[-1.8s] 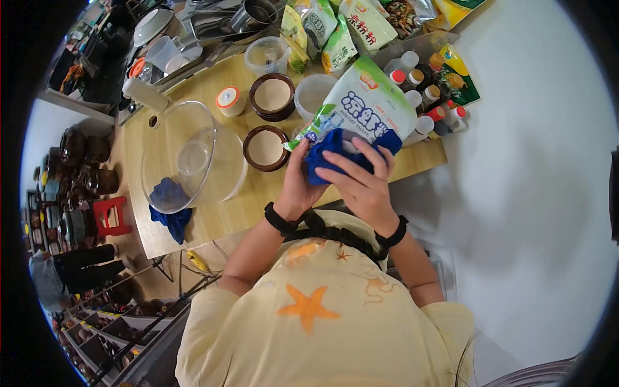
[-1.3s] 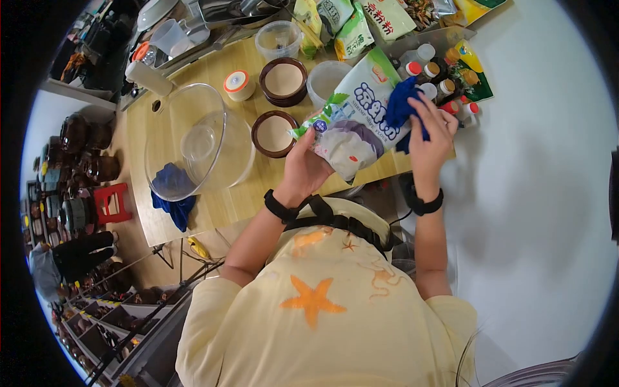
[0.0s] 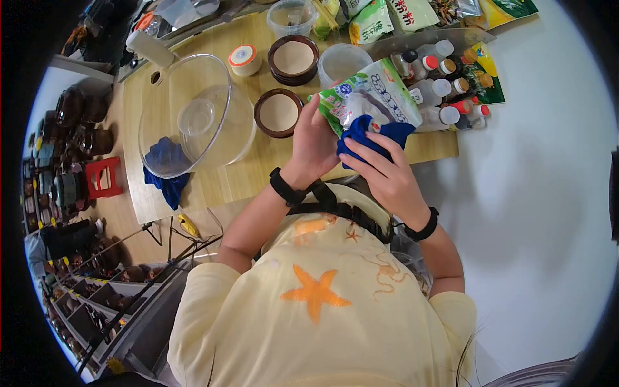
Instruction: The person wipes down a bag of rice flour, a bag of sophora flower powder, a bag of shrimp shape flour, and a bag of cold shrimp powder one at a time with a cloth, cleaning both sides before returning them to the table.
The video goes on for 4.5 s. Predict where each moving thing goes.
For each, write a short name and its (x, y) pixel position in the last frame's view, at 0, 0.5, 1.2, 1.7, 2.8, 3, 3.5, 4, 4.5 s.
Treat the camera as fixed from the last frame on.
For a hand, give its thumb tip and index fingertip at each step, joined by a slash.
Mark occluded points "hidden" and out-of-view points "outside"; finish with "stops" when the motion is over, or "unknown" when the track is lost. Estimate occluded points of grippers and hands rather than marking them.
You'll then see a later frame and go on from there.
green and white shrimp shape flour bag: (368, 104) (349, 84) (365, 103) (369, 104) (350, 112) (349, 114) (349, 113) (351, 135) (362, 124)
blue cloth: (369, 141) (431, 148) (418, 112) (380, 130) (353, 97) (377, 88) (392, 88) (381, 99) (359, 116)
left hand: (316, 95)/(348, 85) (317, 97)/(326, 80) (342, 119)/(349, 102) (339, 125)/(345, 104) (336, 137)/(335, 106) (337, 139)/(339, 110) (340, 141)/(335, 92) (339, 157)/(346, 127) (345, 155)/(352, 121)
right hand: (367, 172)/(351, 155) (430, 156)/(431, 138) (428, 127)/(417, 109) (390, 153)/(379, 137) (371, 118)/(353, 98) (391, 106)/(380, 86) (394, 121)/(384, 103) (400, 113)/(387, 94) (361, 145)/(348, 118)

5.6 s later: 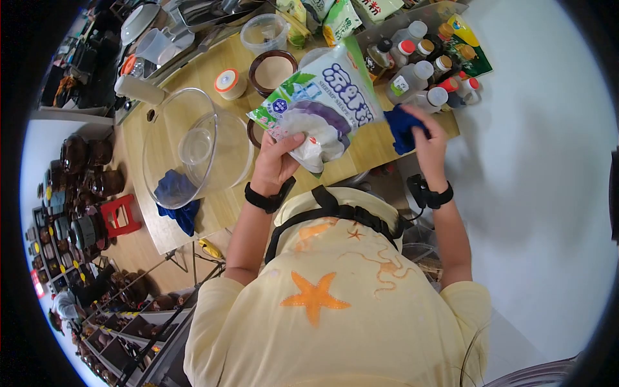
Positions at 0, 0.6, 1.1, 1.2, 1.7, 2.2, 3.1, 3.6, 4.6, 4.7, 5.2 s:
green and white shrimp shape flour bag: (319, 104) (325, 105) (330, 104) (340, 105) (347, 113) (333, 104) (332, 106) (325, 117) (307, 114) (307, 118) (307, 130)
blue cloth: (404, 128) (340, 128) (382, 145) (385, 143) (398, 139) (346, 139) (400, 129) (341, 153) (307, 152) (320, 140) (365, 95)
left hand: (299, 136)/(301, 110) (294, 116)/(321, 107) (289, 106)/(324, 98) (316, 122)/(334, 109) (339, 151)/(330, 116) (322, 141)/(317, 112) (307, 139)/(302, 110) (287, 112)/(336, 98) (293, 123)/(313, 107) (291, 123)/(309, 107) (284, 118)/(315, 100)
right hand: (418, 131)/(406, 110) (336, 162)/(323, 139) (387, 120)/(378, 115) (391, 113)/(385, 112) (400, 113)/(397, 112) (346, 158)/(338, 143) (395, 104)/(392, 93) (325, 169)/(316, 135) (316, 178)/(288, 175) (322, 166)/(297, 160) (373, 107)/(365, 80)

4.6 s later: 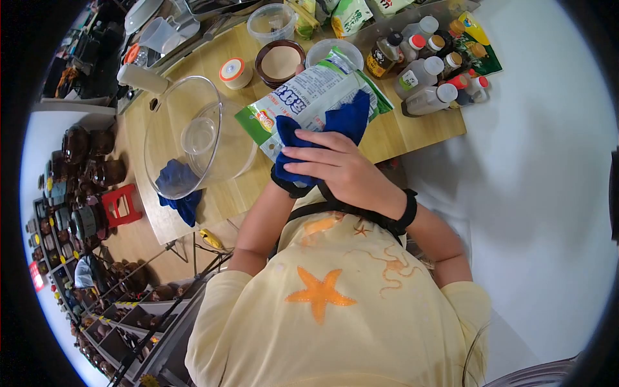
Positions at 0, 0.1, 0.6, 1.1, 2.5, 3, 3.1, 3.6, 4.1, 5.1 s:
green and white shrimp shape flour bag: (314, 104) (315, 109) (314, 121) (324, 116) hidden hidden hidden hidden hidden hidden
blue cloth: (314, 143) (329, 131) (376, 87) (324, 102) (358, 101) (402, 117) (410, 108) (385, 132) (388, 107) (348, 120)
left hand: (300, 114)/(322, 98) (297, 114)/(317, 97) (291, 108)/(323, 91) (282, 91)/(324, 66) unknown
right hand: (323, 170)/(294, 167) (330, 158)/(304, 151) (384, 100)/(376, 72) (325, 133)/(297, 104) (376, 124)/(359, 93) (408, 115)/(414, 85) (411, 107)/(414, 77) (393, 139)/(372, 125) (392, 123)/(375, 97) (359, 142)/(333, 122)

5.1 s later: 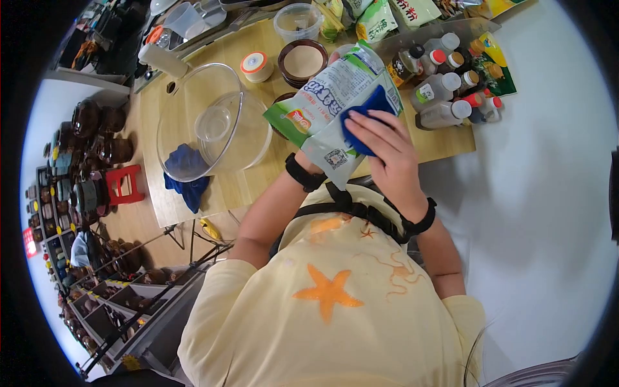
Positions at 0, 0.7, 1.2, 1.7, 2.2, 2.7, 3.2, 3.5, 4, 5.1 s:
green and white shrimp shape flour bag: hidden hidden (329, 113) (336, 116) (397, 95) (360, 82) (371, 99) (383, 90) outside outside
blue cloth: (366, 124) (335, 116) (367, 140) (386, 144) (391, 168) (396, 140) (388, 151) stops
right hand: (375, 146)/(353, 124) (317, 139)/(297, 125) (373, 163)/(356, 159) (374, 154)/(373, 114) (418, 129)/(414, 121) (395, 120)/(394, 116) (420, 91)/(412, 82) (429, 74)/(427, 68) unknown

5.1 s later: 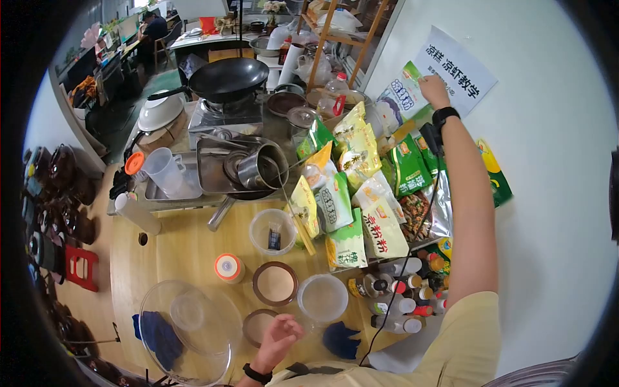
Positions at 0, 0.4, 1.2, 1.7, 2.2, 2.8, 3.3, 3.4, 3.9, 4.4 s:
green and white shrimp shape flour bag: (401, 99) (382, 109) (384, 116) (384, 116) (384, 116) hidden hidden hidden hidden hidden
blue cloth: (341, 341) (341, 341) (341, 341) (341, 341) (341, 341) (341, 341) (341, 341) (341, 341) (338, 326) (373, 339)
yellow and white powder bag: (404, 131) (402, 133) (398, 137) (413, 108) (452, 101) (400, 386) (355, 374) (346, 368) (308, 371) (334, 368)
left hand: (295, 338)/(292, 318) (290, 330)/(285, 311) (295, 334)/(291, 314) (292, 339)/(289, 319) (297, 361)/(294, 341) (325, 383)/(320, 355) outside/(317, 366) outside/(312, 368) outside/(287, 375) (324, 379)/(320, 369)
right hand: (418, 79)/(420, 82) (395, 96)/(395, 97) (413, 130)/(417, 122) (428, 100)/(429, 98) (475, 75)/(476, 71) (465, 340)/(468, 313) (404, 356)/(396, 350) (402, 343)/(393, 339) (339, 356)/(342, 340) (375, 355)/(381, 347)

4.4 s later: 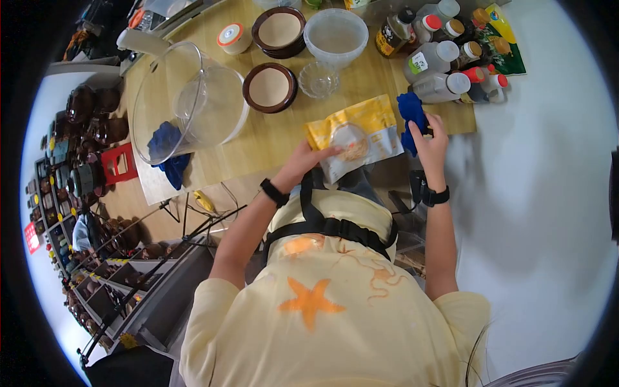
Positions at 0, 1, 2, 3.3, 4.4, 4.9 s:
blue cloth: (413, 121) (374, 131) (389, 119) (375, 146) (356, 135) (356, 119)
yellow and white powder bag: (356, 137) (368, 134) (363, 135) (368, 133) (372, 116) (371, 118)
left hand: (339, 149)/(338, 140) (333, 138)/(333, 140) (330, 136)/(329, 139) (330, 134)/(332, 138) (336, 128)/(336, 134) (338, 124)/(339, 126)
right hand: (411, 123)/(420, 113) (380, 146)/(371, 132) (398, 129)/(383, 112) (383, 157)/(367, 154) (354, 154)/(342, 138) (352, 121)/(345, 105)

